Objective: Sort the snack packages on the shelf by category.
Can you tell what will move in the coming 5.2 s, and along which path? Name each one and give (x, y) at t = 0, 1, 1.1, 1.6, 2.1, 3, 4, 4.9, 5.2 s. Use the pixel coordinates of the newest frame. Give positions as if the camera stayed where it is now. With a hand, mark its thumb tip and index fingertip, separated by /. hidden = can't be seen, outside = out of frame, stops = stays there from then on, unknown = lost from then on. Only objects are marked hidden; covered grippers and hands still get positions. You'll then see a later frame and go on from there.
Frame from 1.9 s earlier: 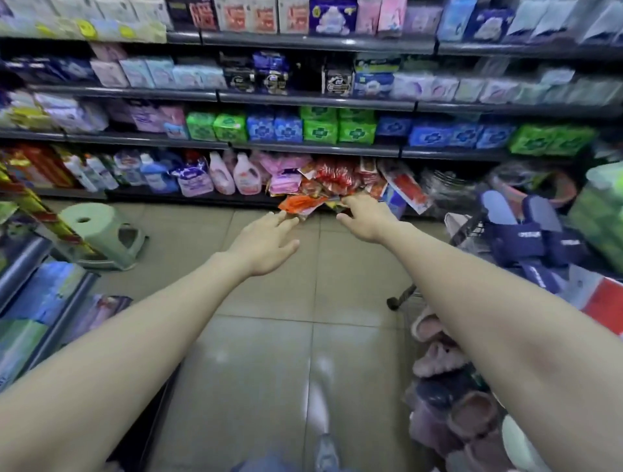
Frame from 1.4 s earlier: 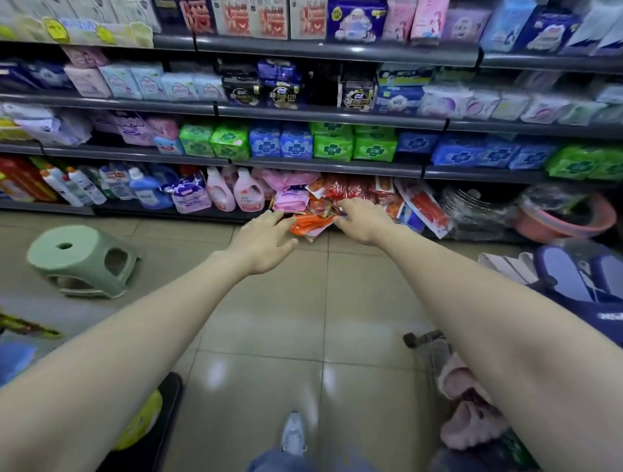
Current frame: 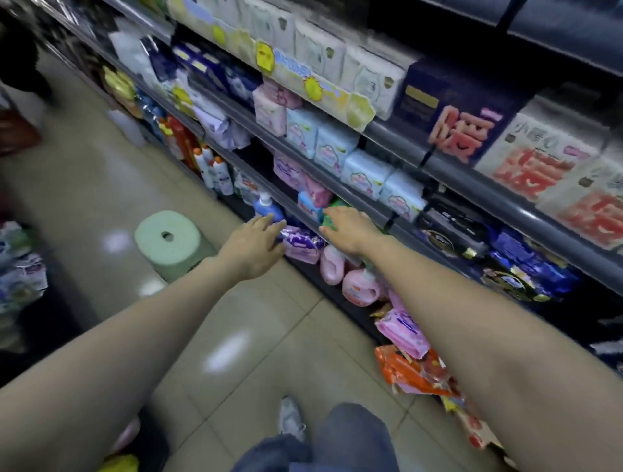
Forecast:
gold and white snack packets: hidden hidden hidden hidden hidden hidden (4, 275) (15, 289) (18, 286)
red and white snack packets: hidden hidden hidden hidden hidden hidden (24, 268) (33, 278) (29, 275)
left hand: (284, 240)/(283, 216) (50, 159)/(35, 151) (19, 158)/(5, 151) outside outside outside (17, 272)/(4, 281) (34, 290)/(16, 298) (36, 289)/(14, 301)
right hand: (321, 225)/(326, 214) (76, 142)/(76, 136) (46, 141)/(47, 136) outside outside outside outside (36, 277)/(15, 277) (25, 277)/(7, 275)

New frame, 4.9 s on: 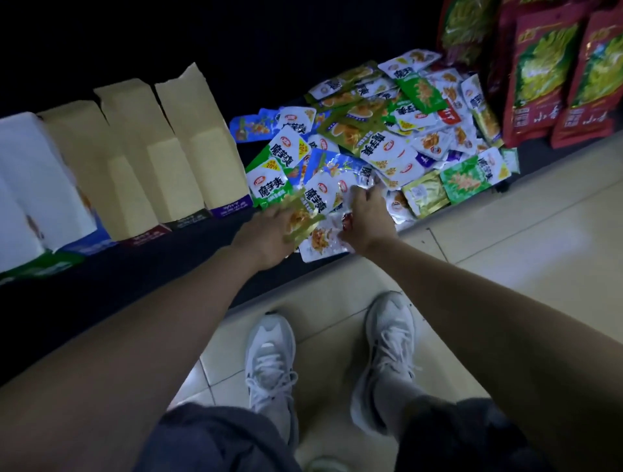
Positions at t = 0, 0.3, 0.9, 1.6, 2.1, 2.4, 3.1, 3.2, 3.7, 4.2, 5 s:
gold and white snack packets: (308, 206) (317, 208) (264, 235) (184, 283) (127, 311) (34, 338) stops
green and white snack packet: (268, 183) (268, 183) (268, 183) (271, 214) (226, 260) (198, 278) (112, 296) (113, 302) (110, 294) stops
green and white snack packet: hidden hidden (321, 200) (309, 211) (286, 224) (237, 246) (161, 273) (154, 273) (156, 280) stops
green and white snack packet: (282, 153) (282, 153) (282, 153) (282, 153) (282, 153) (282, 153) (282, 153) (282, 153) (282, 153) (297, 146) (307, 204)
gold and white snack packets: (368, 144) (368, 144) (368, 144) (368, 144) (368, 144) (368, 144) (368, 144) (368, 144) (368, 144) (357, 154) (317, 257)
red and white snack packets: (328, 238) (331, 238) (316, 238) (309, 252) (337, 237) stops
left hand: (297, 240)/(294, 202) (308, 236)/(289, 198) (263, 246)/(251, 235) (264, 273)/(268, 230) (215, 294)/(216, 278) (215, 299)/(219, 261) (194, 301)/(184, 281) (198, 294)/(183, 284) (305, 200)/(292, 168) (305, 173)/(269, 149) (308, 201)/(283, 187)
right hand: (341, 232)/(352, 194) (344, 216)/(358, 182) (340, 223)/(356, 186) (334, 240)/(320, 223) (275, 260)/(271, 219) (253, 254)/(253, 221) (301, 263)/(297, 239) (312, 248)/(304, 232) (368, 164)/(370, 155) (376, 154)/(393, 141) (330, 215)/(315, 208)

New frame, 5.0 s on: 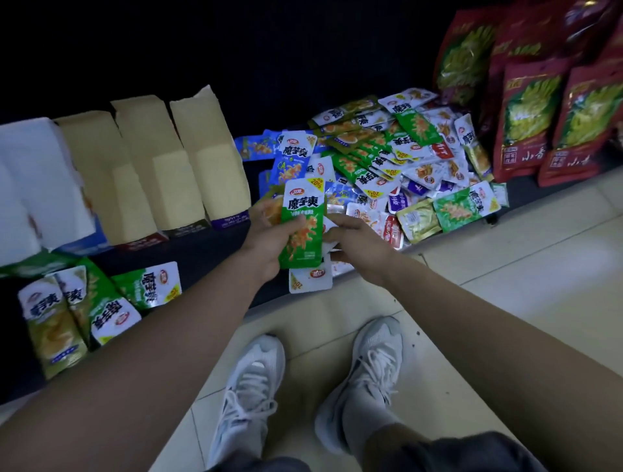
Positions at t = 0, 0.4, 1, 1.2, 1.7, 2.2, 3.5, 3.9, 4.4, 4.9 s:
green and white snack packet: (303, 222) (203, 296) (154, 279) (124, 283) (45, 309) (33, 295) stops
gold and white snack packets: (310, 274) (179, 268) (171, 257) (142, 306) (128, 284) (96, 292) stops
bunch of green snack packets: (362, 167) (362, 167) (362, 167) (362, 167) (362, 167) (362, 167) (352, 175) (339, 185) (273, 248) (153, 294)
red and white snack packets: (330, 255) (330, 255) (330, 255) (330, 255) (330, 255) (309, 263) (325, 259) stops
left hand: (304, 219)/(281, 204) (200, 296)/(169, 260) (155, 310)/(138, 268) (126, 308)/(111, 271) (138, 321)/(122, 265) (221, 289)/(238, 259) (340, 182)/(328, 184) (348, 185)/(316, 185) (280, 245)/(279, 239) (124, 300)/(101, 297)
right hand: (325, 234)/(310, 226) (241, 281)/(244, 248) (204, 283)/(193, 263) (193, 288)/(172, 258) (184, 292)/(167, 266) (314, 220)/(309, 202) (377, 191)/(378, 164) (358, 192)/(361, 177) (281, 239)/(296, 213) (158, 297)/(169, 244)

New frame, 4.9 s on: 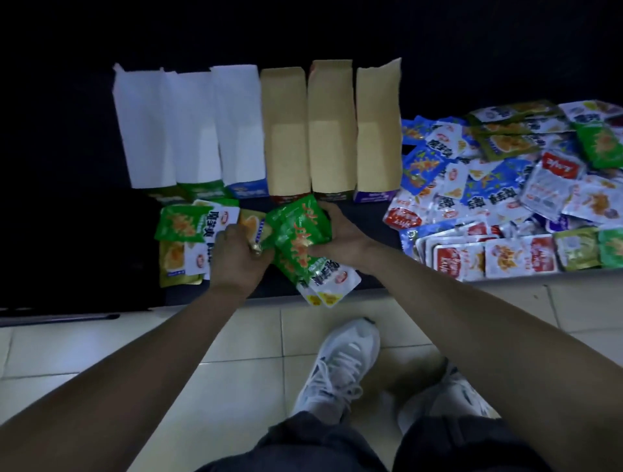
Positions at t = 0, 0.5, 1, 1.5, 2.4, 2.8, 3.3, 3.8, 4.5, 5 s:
bunch of green snack packets: (307, 248) (266, 247) (207, 243) (196, 243) (184, 248) stops
red and white snack packets: (459, 261) (459, 261) (459, 261) (459, 261) (488, 222) (490, 227) (492, 235) (499, 241) stops
blue and white snack packet: (423, 234) (423, 234) (423, 234) (423, 234) (446, 233) (454, 209) (469, 198) (467, 192) (471, 202) (471, 206)
blue and white snack packet: (430, 158) (430, 158) (430, 158) (430, 158) (430, 158) (430, 158) (430, 158) (430, 158) (430, 158) (430, 192)
left hand: (271, 247)/(251, 238) (297, 284)/(305, 229) (230, 289)/(235, 243) (271, 274)/(277, 251) (426, 254)/(425, 210) (444, 219)/(423, 208) (460, 204)/(433, 200) (466, 201)/(429, 188) (465, 201)/(447, 175) (428, 212)/(416, 176)
right hand: (303, 253)/(315, 207) (313, 244)/(314, 213) (276, 264)/(267, 248) (353, 241)/(341, 219) (495, 238)/(520, 199) (503, 242)/(524, 202) (493, 222)/(505, 181) (474, 223)/(467, 180) (485, 201)/(476, 168) (469, 213)/(474, 154)

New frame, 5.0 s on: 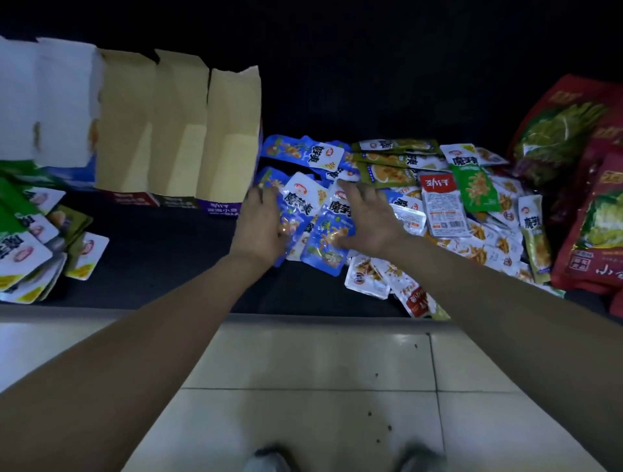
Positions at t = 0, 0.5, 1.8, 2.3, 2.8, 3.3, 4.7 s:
blue and white snack packet: (331, 232) (311, 256) (282, 274) (189, 304) (95, 295) (111, 275) (122, 278)
blue and white snack packet: (294, 212) (292, 216) (260, 261) (158, 239) hidden hidden (77, 278)
blue and white snack packet: (273, 181) (273, 181) (293, 192) (186, 265) (67, 251) (43, 245) (63, 241)
left hand: (285, 233)/(275, 192) (308, 242)/(283, 215) (252, 250)/(258, 252) (181, 256)/(177, 253) (65, 258)/(22, 261) (101, 266)/(92, 233) (261, 253)/(230, 228)
right hand: (331, 240)/(342, 178) (319, 213)/(322, 204) (293, 226)/(300, 185) (223, 282)/(212, 238) (129, 290)/(113, 251) (163, 271)/(147, 249) (305, 246)/(326, 194)

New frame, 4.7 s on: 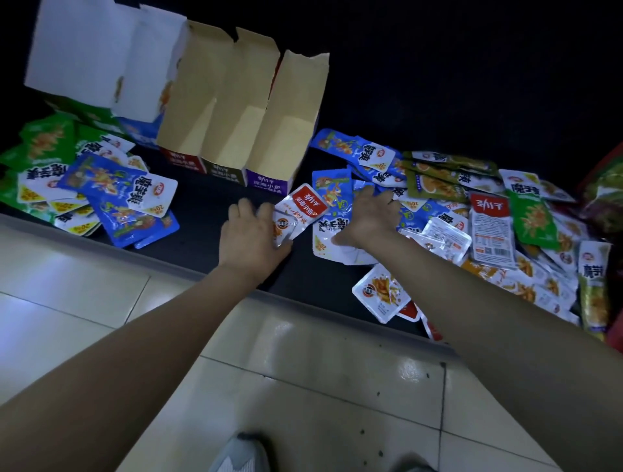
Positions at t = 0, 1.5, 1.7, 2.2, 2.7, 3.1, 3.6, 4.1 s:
bunch of blue snack packets: (336, 214) (301, 224) (297, 238) (302, 265) (299, 269) (303, 268) (311, 276) (305, 279)
blue and white snack packet: hidden (375, 205) (375, 207) (322, 233) (321, 237) (324, 236) (337, 267) (345, 280)
blue and white snack packet: (354, 150) (354, 150) (354, 150) (354, 150) (351, 146) (341, 171) (317, 219) (291, 220)
left hand: (289, 238)/(266, 207) (309, 214)/(300, 205) (305, 234)/(297, 224) (321, 218)/(317, 218) (315, 228)/(310, 218) (318, 226)/(312, 217) (302, 212)/(317, 224) (301, 224)/(299, 221)
right hand: (333, 241)/(366, 194) (363, 218)/(385, 201) (367, 233)/(392, 226) (334, 233)/(324, 223) (364, 178)/(380, 144) (367, 184)/(371, 180) (326, 257)/(330, 231) (324, 243)/(314, 227)

